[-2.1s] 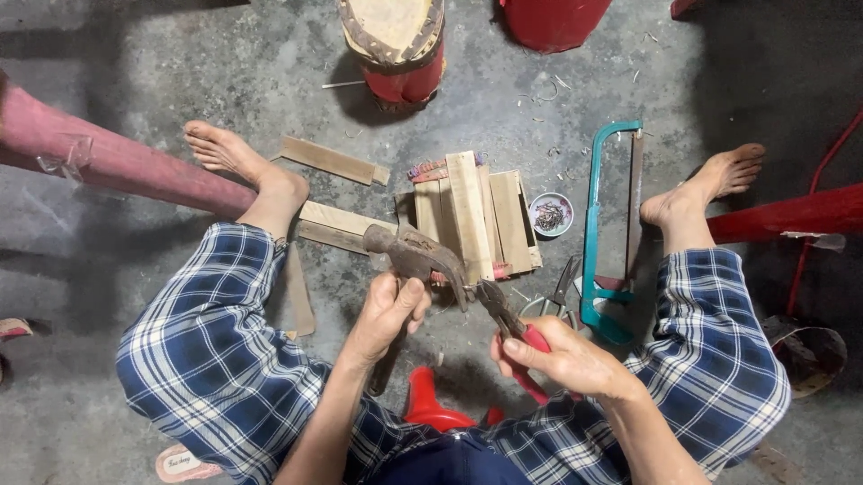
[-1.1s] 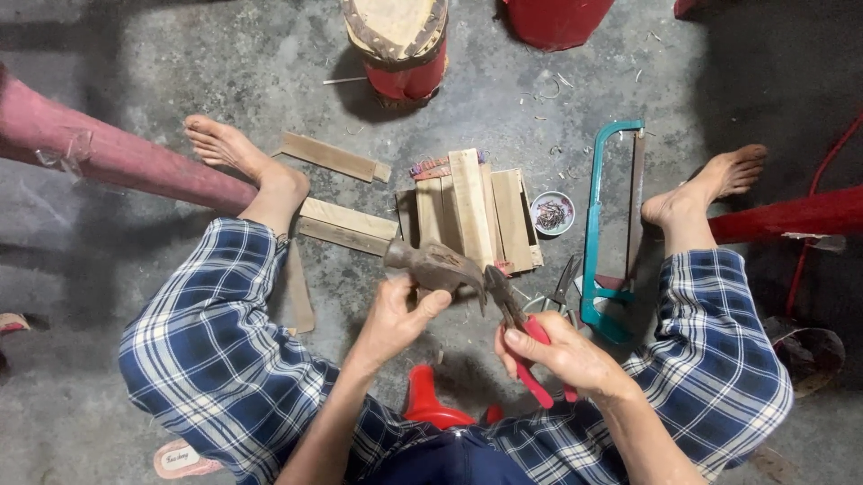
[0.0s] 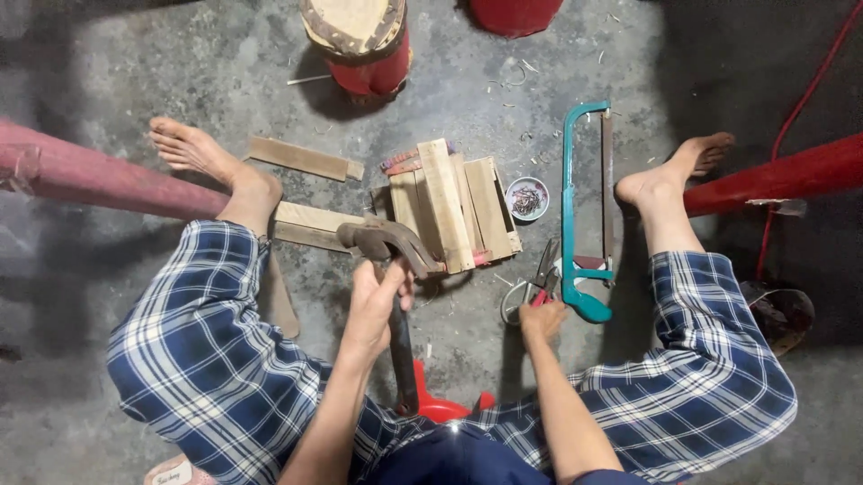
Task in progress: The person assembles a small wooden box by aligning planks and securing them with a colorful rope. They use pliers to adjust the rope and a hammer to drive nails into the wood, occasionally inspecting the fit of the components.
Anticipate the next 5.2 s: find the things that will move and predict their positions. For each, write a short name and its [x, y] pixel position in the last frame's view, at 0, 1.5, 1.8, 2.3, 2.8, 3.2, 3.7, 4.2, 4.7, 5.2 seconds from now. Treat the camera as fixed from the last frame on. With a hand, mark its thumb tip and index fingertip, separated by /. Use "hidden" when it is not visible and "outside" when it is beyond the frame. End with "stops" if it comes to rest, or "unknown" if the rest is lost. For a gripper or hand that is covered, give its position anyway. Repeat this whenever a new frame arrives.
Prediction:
claw hammer: [388, 269] [394, 275] [399, 275] [397, 270] [400, 269] [399, 267] [402, 263] [403, 280] [393, 289] [401, 290]
red-handled pliers: [545, 290] [542, 308] stops
small wooden plank box tied with colorful rope: [449, 212] [448, 214] [445, 215] [427, 222] stops
small metal nail: hidden hidden hidden hidden hidden hidden hidden [546, 247] [492, 288] [461, 304]
left hand: [402, 251]/[403, 271] [403, 263]/[401, 272] [410, 264]/[407, 272] [408, 260]/[405, 268] [411, 260]/[401, 271] [410, 260]/[408, 261] [410, 260]/[418, 263] [394, 271]/[425, 309] [386, 281]/[421, 309] [398, 286]/[433, 304]
right hand: [532, 304]/[553, 303] [514, 238]/[514, 238] [514, 243]/[516, 244] [493, 262]/[495, 264] [519, 244]/[523, 241] [509, 230]/[511, 229] [518, 232]/[518, 232] [555, 253]/[553, 237] [502, 294]/[501, 289] [466, 309]/[471, 304]

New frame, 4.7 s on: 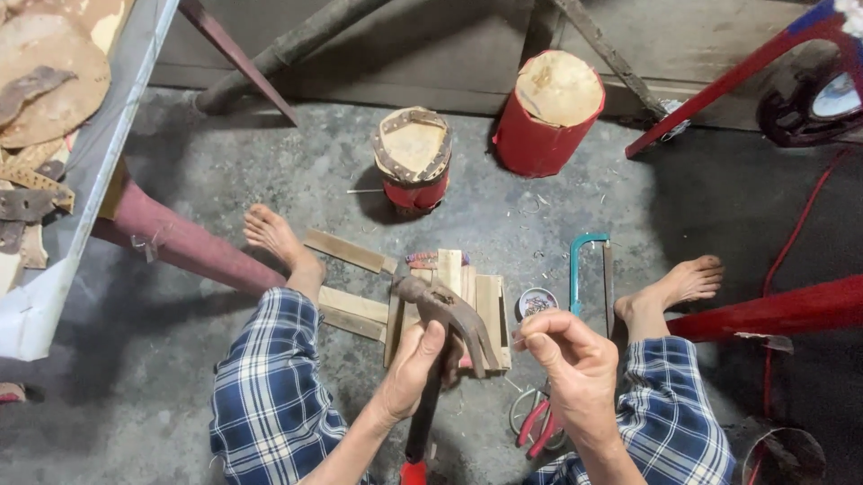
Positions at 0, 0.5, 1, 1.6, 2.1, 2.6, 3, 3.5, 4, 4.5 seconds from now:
claw hammer: [438, 334] [444, 336] [442, 340] [441, 346] [445, 355] [446, 356] [444, 355] [443, 354] [442, 355] [436, 346]
red-handled pliers: [541, 419] [541, 419] [541, 419] [541, 419] [541, 419] [541, 419] [541, 419] [541, 419] [553, 400] [524, 376]
small metal nail: [518, 337] [495, 345] [489, 346] [487, 332] [489, 335] [490, 338] [491, 339] [500, 355] [499, 360] [494, 354]
left hand: [437, 325]/[457, 355] [446, 330]/[466, 352] [451, 332]/[473, 358] [454, 331]/[463, 351] [459, 334]/[461, 358] [465, 330]/[464, 358] [462, 330]/[462, 357] [460, 329]/[459, 356] [461, 329]/[460, 356] [447, 325]/[453, 345]
right hand: [525, 341]/[524, 338] [499, 350]/[503, 346] [491, 348]/[498, 347] [491, 338]/[495, 337] [495, 342]/[492, 341] [504, 330]/[491, 335] [519, 322]/[490, 326] [521, 377]/[550, 377] [530, 405]/[559, 408] [523, 395]/[508, 357]

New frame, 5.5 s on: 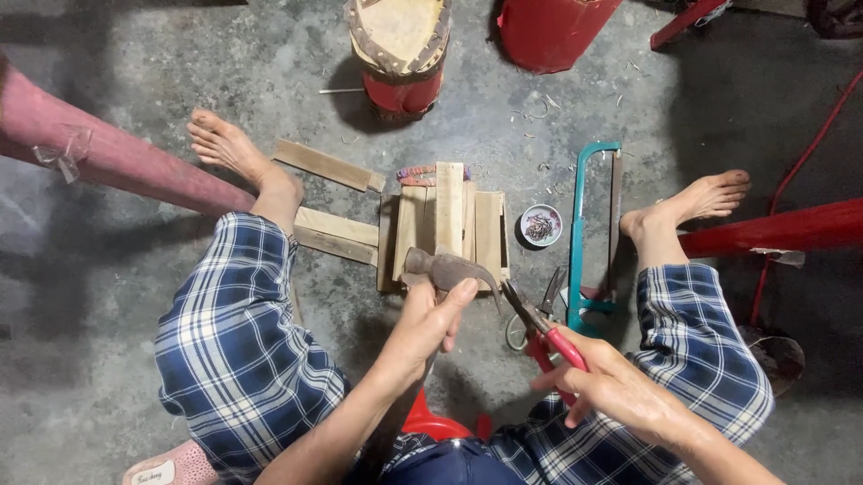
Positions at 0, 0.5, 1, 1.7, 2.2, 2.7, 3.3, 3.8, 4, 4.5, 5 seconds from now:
red-handled pliers: [542, 330] [542, 325] [551, 322] [551, 320] [532, 322] [525, 316] [528, 297] [538, 293] [549, 291] [561, 285] [554, 301]
left hand: [472, 286]/[470, 291] [475, 286]/[463, 303] [478, 287]/[468, 297] [477, 285]/[466, 301] [466, 278]/[461, 301] [468, 281]/[464, 309] [460, 273]/[460, 296] [467, 272]/[460, 302] [468, 272]/[459, 301] [465, 269]/[458, 298] [472, 270]/[462, 308]
right hand: [567, 374]/[534, 337] [567, 371]/[537, 327] [572, 371]/[538, 352] [567, 372]/[538, 349] [546, 369]/[526, 323] [542, 357]/[530, 318] [543, 350]/[530, 320] [537, 343]/[525, 332] [542, 345]/[528, 318] [547, 335]/[536, 310] [532, 341]/[526, 349]

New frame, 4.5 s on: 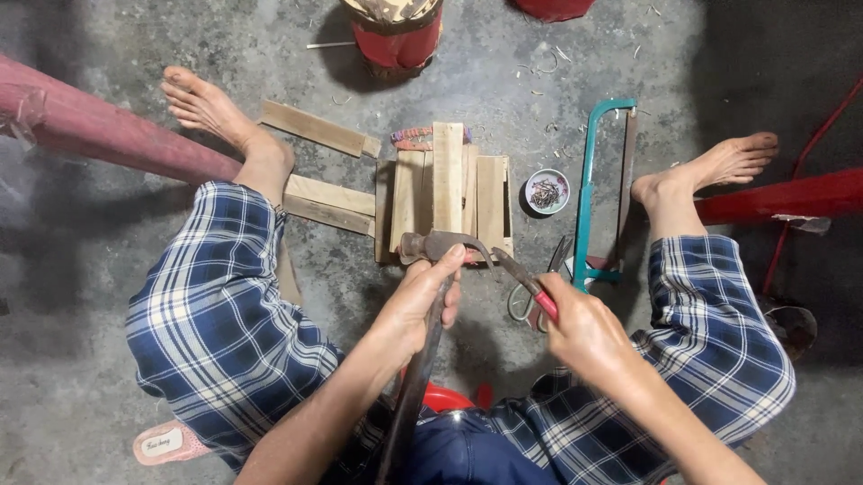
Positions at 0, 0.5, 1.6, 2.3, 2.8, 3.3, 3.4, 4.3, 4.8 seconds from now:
red-handled pliers: [531, 287] [535, 299] [524, 283] [529, 298] [541, 305] [522, 315] [521, 315] [503, 326] [510, 322]
left hand: [461, 245]/[454, 276] [468, 247]/[457, 286] [456, 242]/[448, 271] [463, 246]/[463, 276] [476, 258]/[457, 294] [477, 279]/[469, 260] stops
right hand: [547, 313]/[536, 287] [532, 319]/[524, 328] [540, 305]/[541, 274] [522, 317]/[511, 309] [541, 309]/[529, 285] [524, 332]/[514, 297] [524, 333]/[514, 296] [499, 349]/[484, 324] [502, 340]/[491, 329]

